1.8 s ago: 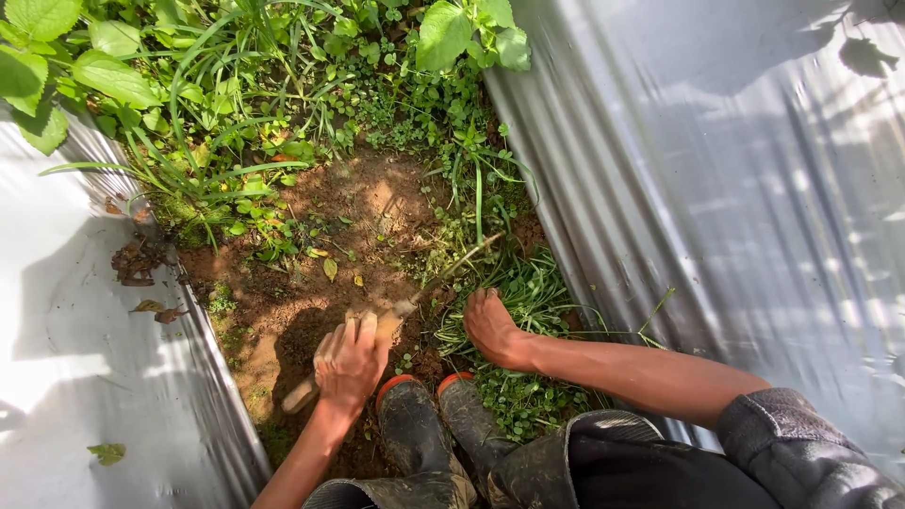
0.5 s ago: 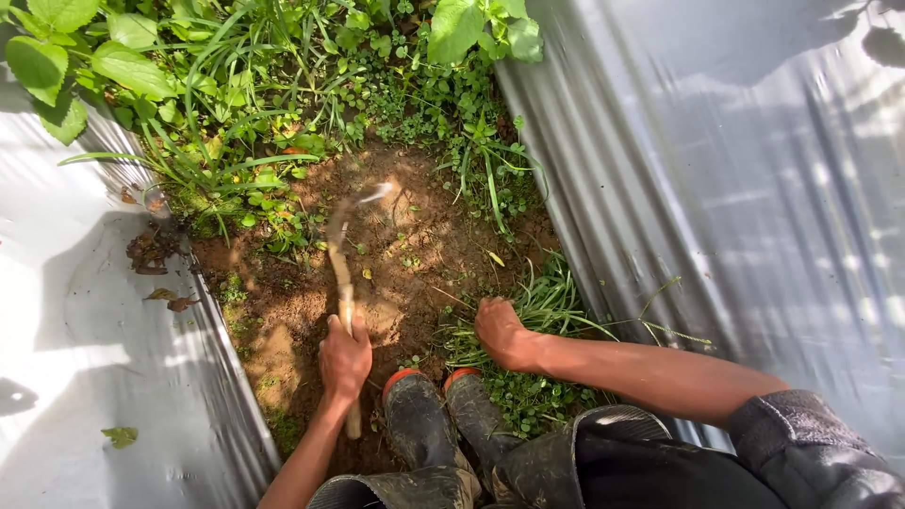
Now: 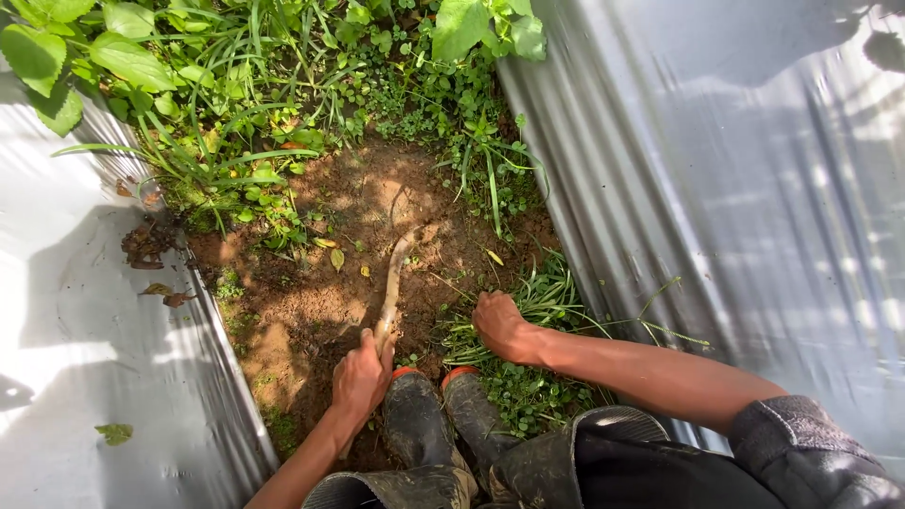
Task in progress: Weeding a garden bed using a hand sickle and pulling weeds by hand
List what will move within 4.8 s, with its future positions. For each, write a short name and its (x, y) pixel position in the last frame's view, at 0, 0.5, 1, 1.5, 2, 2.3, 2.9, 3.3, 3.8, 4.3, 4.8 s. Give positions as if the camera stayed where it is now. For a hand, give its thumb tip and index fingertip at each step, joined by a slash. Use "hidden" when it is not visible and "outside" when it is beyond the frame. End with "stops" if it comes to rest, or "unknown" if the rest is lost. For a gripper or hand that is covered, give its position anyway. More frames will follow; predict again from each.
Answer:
hand sickle with wooden handle: (389, 308) (368, 254) (369, 282) (388, 291) (377, 265) (398, 284) (369, 260) (364, 262) (371, 285) (389, 248) (359, 274)
left hand: (379, 337)/(366, 335) (380, 282)/(373, 288) (384, 311)/(370, 313) (384, 317)/(375, 321) (380, 283)/(366, 284) (392, 306)/(382, 293) (370, 273)/(364, 277) (376, 284)/(368, 291) (376, 291)/(377, 303) (394, 270)/(387, 275) (372, 303)/(367, 309)
right hand: (486, 324)/(496, 322) (488, 322)/(497, 320) (488, 322)/(494, 317) (488, 325)/(497, 321) (487, 324)/(495, 320) (490, 324)/(498, 323) (489, 325)/(498, 323) (492, 323)/(500, 323) (488, 323)/(498, 322) (489, 322)/(499, 320) (492, 306)/(503, 310)

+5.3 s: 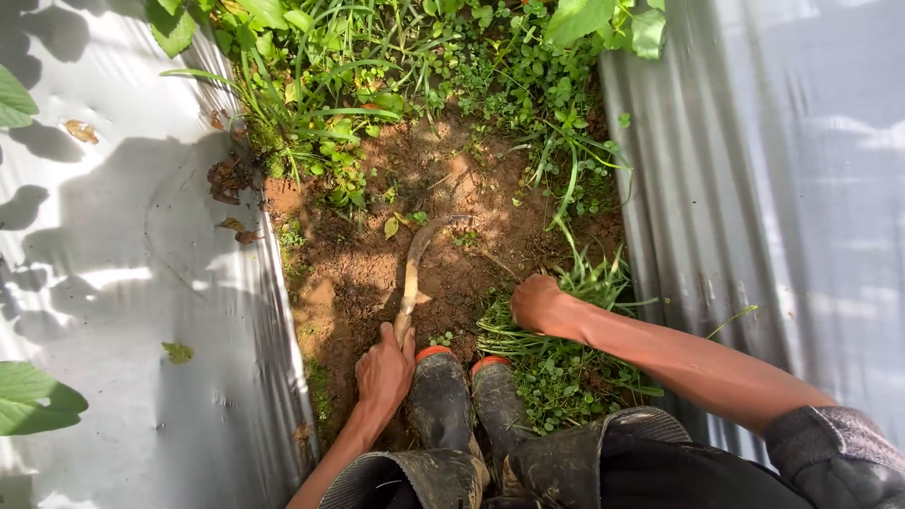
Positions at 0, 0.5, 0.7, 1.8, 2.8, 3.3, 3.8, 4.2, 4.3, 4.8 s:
hand sickle with wooden handle: (407, 304) (386, 278) (359, 260) (402, 277) (427, 304) (357, 284) (365, 294) (348, 293) (336, 298) (316, 345)
left hand: (409, 333)/(392, 332) (399, 312)/(386, 312) (379, 288)/(368, 293) (404, 306)/(390, 302) (432, 337)/(413, 325) (382, 315)/(374, 319) (385, 327)/(379, 335) (376, 320)/(368, 333) (365, 321)/(351, 328) (352, 367)/(338, 366)
right hand: (529, 312)/(537, 306) (524, 304)/(536, 309) (523, 310)/(536, 313) (520, 305)/(532, 308) (485, 219)/(487, 212) (511, 223)/(504, 221) (477, 246)/(495, 260) (515, 171)/(508, 139) (429, 204)/(414, 179) (341, 174)/(332, 184)

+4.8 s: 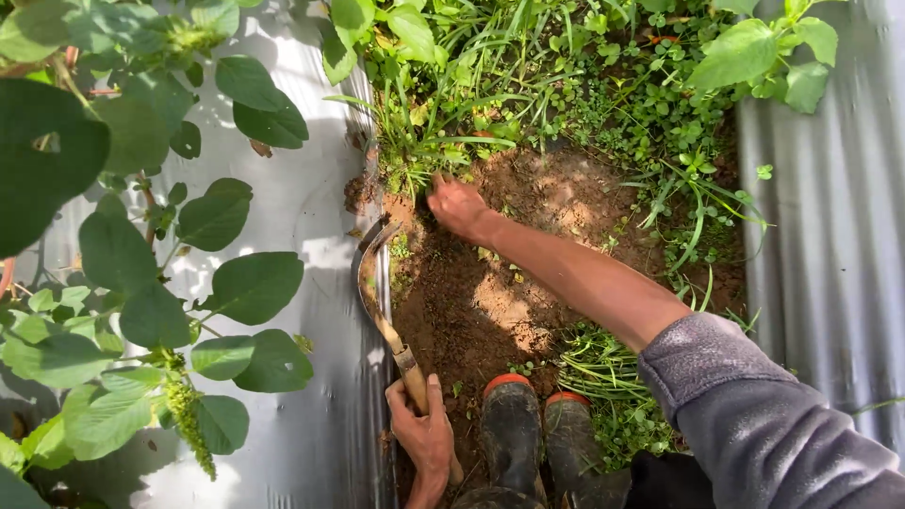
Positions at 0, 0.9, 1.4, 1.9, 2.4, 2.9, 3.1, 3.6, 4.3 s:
hand sickle with wooden handle: (402, 355) (414, 345) (411, 356) (412, 354) (404, 357) (419, 348) (422, 322) (434, 306) (433, 332)
left hand: (433, 382)/(418, 377) (441, 375)/(428, 374) (438, 384)/(426, 384) (439, 384)/(426, 383) (432, 386)/(419, 386) (443, 379)/(430, 379) (442, 356)/(434, 351) (453, 343)/(437, 343) (446, 366)/(425, 361)
right hand: (442, 194)/(432, 203) (469, 211)/(467, 220) (457, 171)/(457, 182) (467, 220)/(461, 202) (465, 199)/(471, 221) (476, 211)/(466, 221) (481, 213)/(476, 219) (478, 217)/(467, 214) (491, 242)/(462, 232)

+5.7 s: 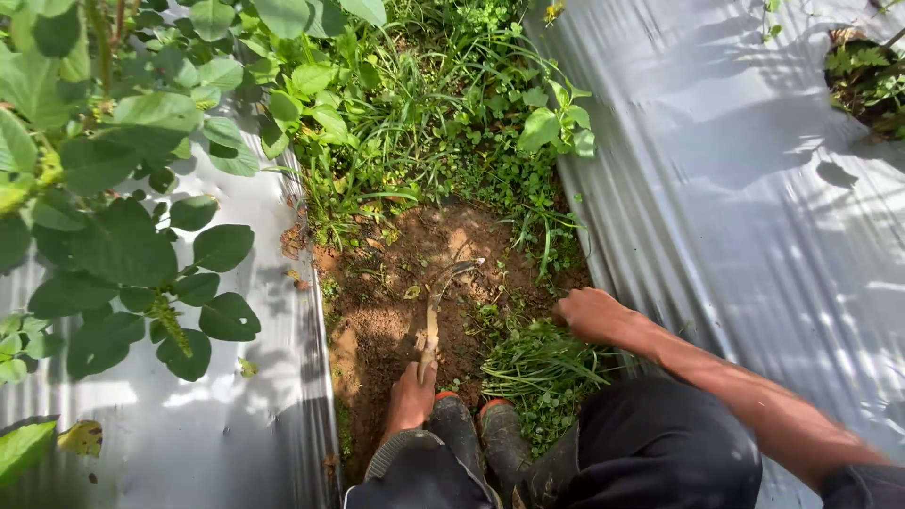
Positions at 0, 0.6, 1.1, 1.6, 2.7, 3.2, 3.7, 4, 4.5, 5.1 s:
hand sickle with wooden handle: (430, 336) (357, 307) (358, 301) (253, 364) (68, 245) (80, 286) (8, 294) (77, 302) (43, 108) (100, 149)
bunch of leafy amaranth branches: (127, 226) (127, 226) (127, 226) outside (345, 81) outside outside (340, 2) (385, 13) outside
left hand: (426, 363)/(420, 368) (375, 322)/(366, 321) (389, 311)/(372, 293) (294, 425)/(274, 411) (107, 257)/(112, 278) (113, 298)/(128, 326) (56, 312)/(100, 340) (118, 333)/(123, 362) (87, 138)/(82, 162) (116, 172)/(122, 197)
right hand: (573, 324)/(571, 322) (406, 251)/(428, 235) (288, 225)/(300, 187) (96, 68)/(113, 57) (138, 164)/(106, 140) (99, 118)/(48, 92) (171, 119)/(127, 116) (217, 128)/(176, 122) (264, 159)/(248, 151) (196, 88)/(145, 75)

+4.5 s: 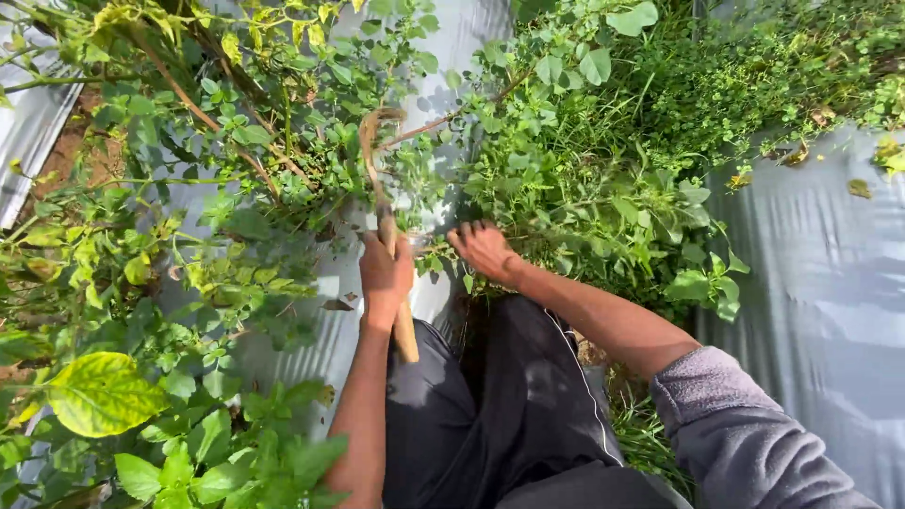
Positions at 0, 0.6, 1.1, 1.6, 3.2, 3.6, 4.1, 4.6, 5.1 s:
hand sickle with wooden handle: (385, 216) (392, 231) (362, 230) (375, 287) (346, 361) (289, 372) (296, 385) (273, 401) (352, 310)
bunch of leafy amaranth branches: (594, 212) (557, 142) (561, 201) (559, 173) hidden hidden hidden hidden hidden
small leafy amaranth sprig: hidden hidden hidden hidden (283, 307) (283, 307) (290, 311) (282, 309) (363, 298)
left hand: (400, 239)/(387, 244) (398, 250)/(389, 257) (378, 251)/(370, 261) (391, 305)/(387, 321) (378, 382)/(375, 398) (323, 395)/(312, 408) (327, 405)/(316, 417) (312, 417)/(303, 427) (359, 339)/(356, 336)
right hand: (468, 245)/(459, 236) (452, 204)/(428, 191) (432, 204)/(438, 188) (421, 199)/(422, 187) unknown

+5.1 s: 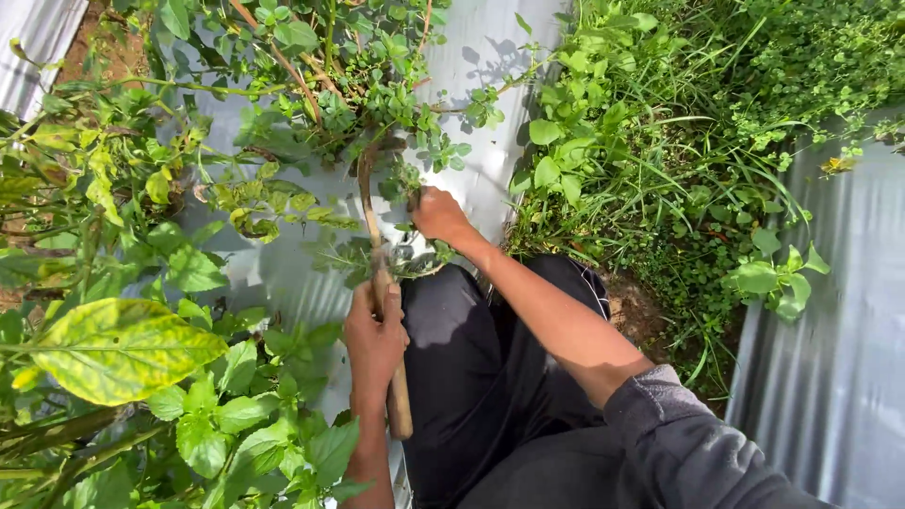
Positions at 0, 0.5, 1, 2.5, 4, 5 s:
hand sickle with wooden handle: (379, 262) (370, 248) (370, 274) (411, 230) (526, 300) (503, 324)
small leafy amaranth sprig: (389, 247) (450, 307) (488, 304) hidden hidden hidden
left hand: (385, 295)/(380, 289) (382, 276)/(363, 269) (383, 304)/(385, 311) (418, 256)/(419, 260) (520, 321)/(509, 312) (513, 348)/(506, 335)
right hand: (411, 217)/(422, 207) (434, 195)/(433, 205) (451, 196)/(438, 189) (662, 401)/(661, 377) (592, 380)/(596, 374) (530, 244)/(526, 233)

